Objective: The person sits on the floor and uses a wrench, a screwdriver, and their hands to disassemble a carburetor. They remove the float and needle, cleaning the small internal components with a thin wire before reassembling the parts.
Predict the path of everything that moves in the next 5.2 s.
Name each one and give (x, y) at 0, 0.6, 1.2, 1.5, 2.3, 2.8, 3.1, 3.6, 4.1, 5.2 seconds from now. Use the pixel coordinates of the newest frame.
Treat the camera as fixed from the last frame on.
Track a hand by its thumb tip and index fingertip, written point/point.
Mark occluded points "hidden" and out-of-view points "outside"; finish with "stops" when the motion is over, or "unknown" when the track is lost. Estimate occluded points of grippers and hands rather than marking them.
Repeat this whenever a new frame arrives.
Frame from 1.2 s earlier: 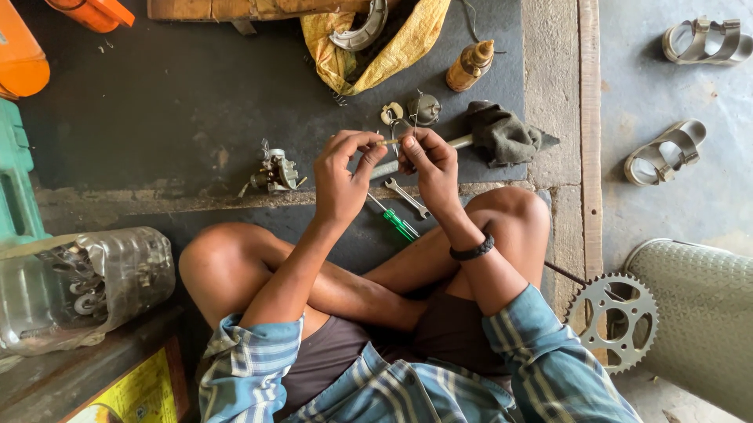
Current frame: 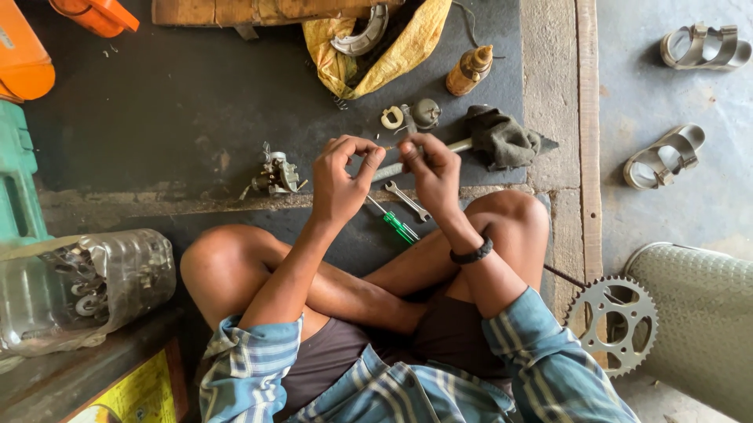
thin looped cleaning wire: (407, 127) (407, 123) (408, 123) (403, 123) (397, 125) (408, 126) (408, 125) (392, 130) (387, 130) (397, 129)
left hand: (381, 149)/(374, 152) (381, 149)/(376, 154) (380, 148)/(376, 153) (381, 149)/(376, 154) (381, 148)/(376, 153) (381, 148)/(376, 152) (380, 148)/(373, 147) (382, 152)/(375, 147) (371, 139)/(367, 135) (365, 144)/(375, 142)
right hand: (406, 143)/(402, 140) (402, 142)/(399, 140) (403, 142)/(402, 138) (402, 142)/(400, 139) (400, 143)/(400, 138) (403, 140)/(402, 136) (408, 137)/(405, 135) (402, 149)/(399, 153) (415, 140)/(419, 147) (411, 145)/(397, 141)

